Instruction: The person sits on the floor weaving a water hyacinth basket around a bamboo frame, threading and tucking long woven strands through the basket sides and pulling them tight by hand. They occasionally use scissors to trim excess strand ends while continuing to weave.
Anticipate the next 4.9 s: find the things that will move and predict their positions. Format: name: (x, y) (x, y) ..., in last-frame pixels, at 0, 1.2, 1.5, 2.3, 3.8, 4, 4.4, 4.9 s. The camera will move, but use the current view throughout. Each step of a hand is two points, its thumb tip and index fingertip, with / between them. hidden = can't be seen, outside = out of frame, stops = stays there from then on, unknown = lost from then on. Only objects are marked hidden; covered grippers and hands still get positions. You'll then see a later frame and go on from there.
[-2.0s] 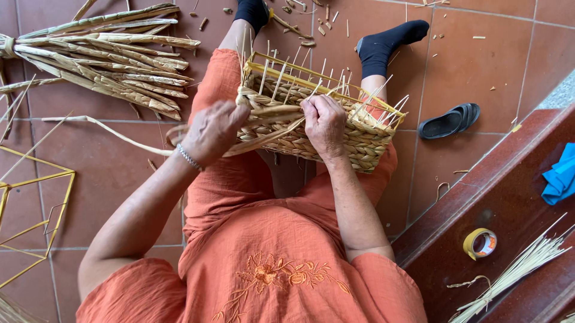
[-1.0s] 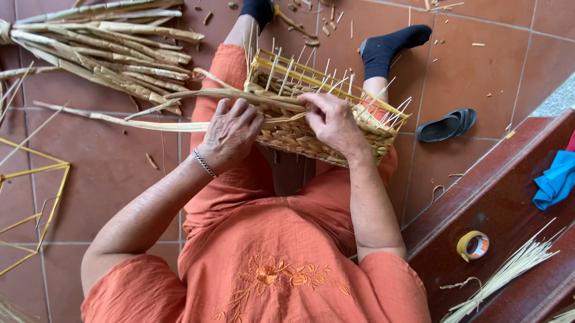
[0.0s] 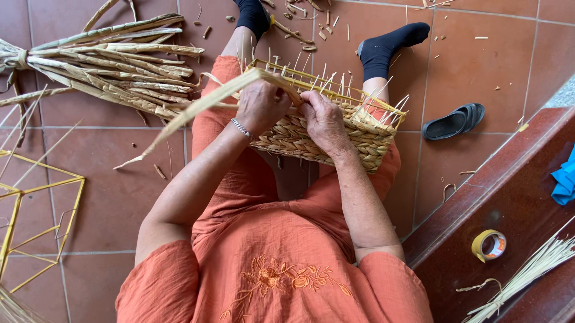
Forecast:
long water hyacinth weaving strands: (216, 97) (251, 111) (231, 110) (203, 95) (235, 117) (238, 114) (241, 114) (224, 98)
left hand: (287, 92)/(286, 92) (246, 105)/(241, 101) (239, 94)/(228, 89) (244, 86)/(240, 79) (256, 97)/(257, 90) (244, 111)/(248, 106) (235, 107)/(221, 93) (235, 112)/(233, 107)
right hand: (302, 103)/(302, 98) (292, 101)/(297, 107) (291, 94)/(297, 94) (282, 112)/(283, 99) (279, 97)/(284, 98) (279, 92)/(285, 98) (276, 90)/(278, 84) (269, 116)/(267, 102)

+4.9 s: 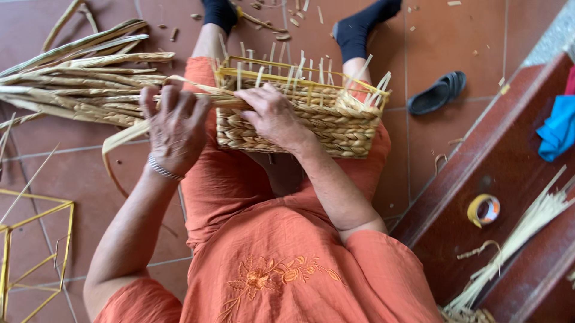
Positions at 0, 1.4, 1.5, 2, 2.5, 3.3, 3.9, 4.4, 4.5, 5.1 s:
woven water hyacinth basket with yellow frame: (300, 109) (299, 102) (299, 100) (299, 101) (294, 99) (294, 98) (298, 102) (299, 106) (301, 105) (299, 113)
long water hyacinth weaving strands: (193, 94) (156, 103) (188, 112) (162, 97) (195, 95) (156, 94) (156, 91) (168, 102) (182, 107) (191, 121)
left hand: (207, 107)/(204, 102) (214, 88)/(212, 82) (213, 96)/(211, 95) (228, 114)/(216, 92) (201, 101)/(189, 100) (233, 72)/(241, 67) (238, 72)/(247, 59) (218, 72)/(222, 72) (223, 74)/(226, 78) (193, 90)/(193, 78)
right hand: (243, 108)/(238, 93) (241, 75)/(247, 80) (242, 73)/(246, 81) (236, 76)/(232, 71) (230, 103)/(215, 79) (226, 64)/(227, 58) (203, 95)/(231, 90) (377, 106)/(379, 100) (387, 113)/(394, 105) (363, 119)/(373, 107)

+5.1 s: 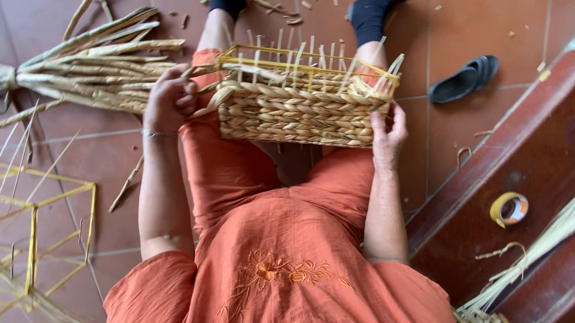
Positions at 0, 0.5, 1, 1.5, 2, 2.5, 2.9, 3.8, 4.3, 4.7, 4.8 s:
long water hyacinth weaving strands: (193, 108) (178, 103) (165, 110) (175, 106) (170, 107) (168, 111) (170, 114) (175, 117) stops
left hand: (193, 75)/(194, 63) (125, 55)/(144, 67) (203, 54)/(197, 55) (229, 46)/(232, 45) (224, 43)/(230, 46) (225, 39)/(230, 45) (226, 36)/(228, 40) (231, 47)/(234, 46) (235, 49)/(235, 49) (225, 48)/(226, 48) (226, 47)/(225, 49)
right hand: (374, 106)/(387, 93) (379, 96)/(391, 83) (379, 93)/(401, 75) (376, 96)/(399, 79) (376, 95)/(397, 79) (375, 94)/(396, 78) (376, 94)/(397, 77) (376, 96)/(397, 79) stops

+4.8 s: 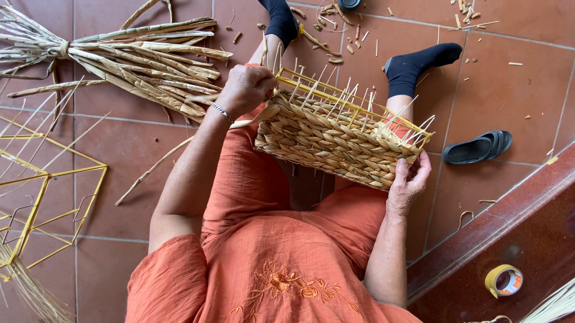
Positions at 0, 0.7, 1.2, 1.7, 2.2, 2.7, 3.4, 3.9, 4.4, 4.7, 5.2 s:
woven water hyacinth basket with yellow frame: (340, 131) (339, 133) (318, 144) (283, 133) (323, 139) (341, 129) (347, 126) stops
dark metal scissors: hidden hidden hidden (366, 240) (400, 221) (463, 185) (304, 115) (298, 106) (306, 107) (305, 109) (303, 116)
long water hyacinth weaving strands: (216, 128) (216, 128) (205, 130) (197, 131) (245, 123) (211, 124) (193, 123) stops
left hand: (277, 78)/(275, 80) (273, 72)/(273, 73) (257, 91)/(255, 93) (225, 89)/(225, 96) (249, 79)/(254, 82) (282, 82)/(281, 77) (283, 86)/(289, 85) (285, 94)/(289, 91) stops
right hand: (403, 154)/(423, 144) (403, 154)/(422, 144) (414, 198)/(419, 192) (377, 253)/(381, 252) (374, 208)/(383, 215) (468, 195)/(455, 165) (334, 105)/(289, 119) (328, 91)/(282, 110) (332, 94)/(289, 114) (319, 101)/(292, 117) (292, 126)/(297, 120)

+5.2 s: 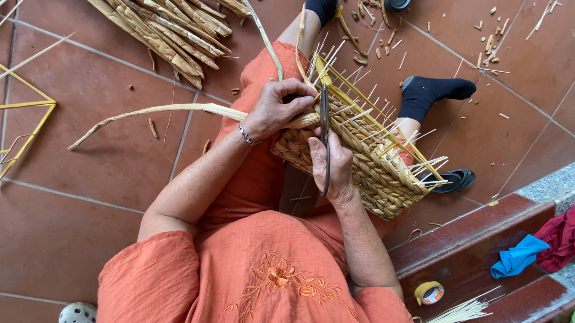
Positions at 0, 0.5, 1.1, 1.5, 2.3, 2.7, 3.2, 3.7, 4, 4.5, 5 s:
woven water hyacinth basket with yellow frame: (358, 144) (359, 143) (357, 145) (357, 142) (354, 142) (352, 141) (355, 158) (355, 158) (346, 150) (350, 147) (351, 141)
dark metal scissors: (325, 131) (331, 124) (331, 124) (330, 124) (391, 144) (412, 174) (385, 211) (415, 266) (420, 258) hidden hidden
long water hyacinth weaving strands: (203, 107) (204, 108) (205, 111) (205, 110) (208, 110) (214, 118) (222, 139) (222, 139) (222, 139) (224, 143) (239, 122)
left hand: (311, 100)/(315, 96) (310, 97)/(316, 93) (310, 101)/(315, 96) (310, 102)/(313, 97) (318, 86)/(322, 80) (317, 80)/(314, 80) (364, 159)/(363, 158) (347, 106)/(349, 113) (304, 96)/(301, 98) (299, 120)/(295, 91) (306, 102)/(312, 84)
right hand: (312, 139)/(317, 131) (364, 118)/(309, 126) (355, 115)/(312, 128) (343, 118)/(311, 130) (424, 146)/(361, 122) (434, 172)/(368, 145) (401, 200)/(336, 179) (420, 246)/(369, 206) (422, 221)/(418, 217) (371, 226)/(379, 228) (392, 178)/(391, 172)

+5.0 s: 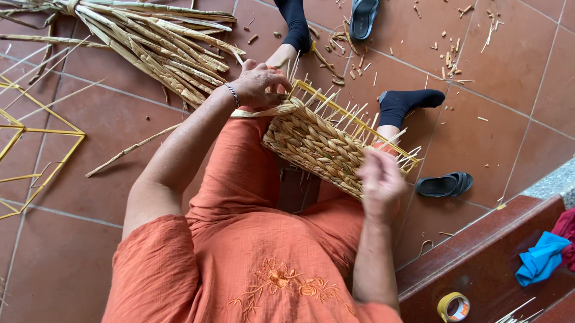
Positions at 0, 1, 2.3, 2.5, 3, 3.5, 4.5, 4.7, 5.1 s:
woven water hyacinth basket with yellow frame: (336, 142) (341, 143) (324, 156) stops
long water hyacinth weaving strands: (229, 114) (196, 77) (302, 141) (308, 144) (341, 148) (324, 176) (295, 175) (296, 177) (311, 176)
left hand: (288, 104)/(292, 91) (274, 95)/(269, 91) (288, 168)/(283, 141) (279, 170)/(271, 154) (345, 193)/(355, 185) (369, 190)/(370, 178) (323, 174)/(332, 168) (326, 173)/(332, 169) (343, 216)/(345, 189)
right hand: (371, 158)/(369, 153) (295, 97)/(299, 93) (386, 181)/(390, 171) (384, 180)/(388, 171) (388, 178)/(390, 175) (389, 190)/(389, 186) (383, 183)/(386, 181) (376, 181)/(385, 180) (377, 176)/(386, 173)

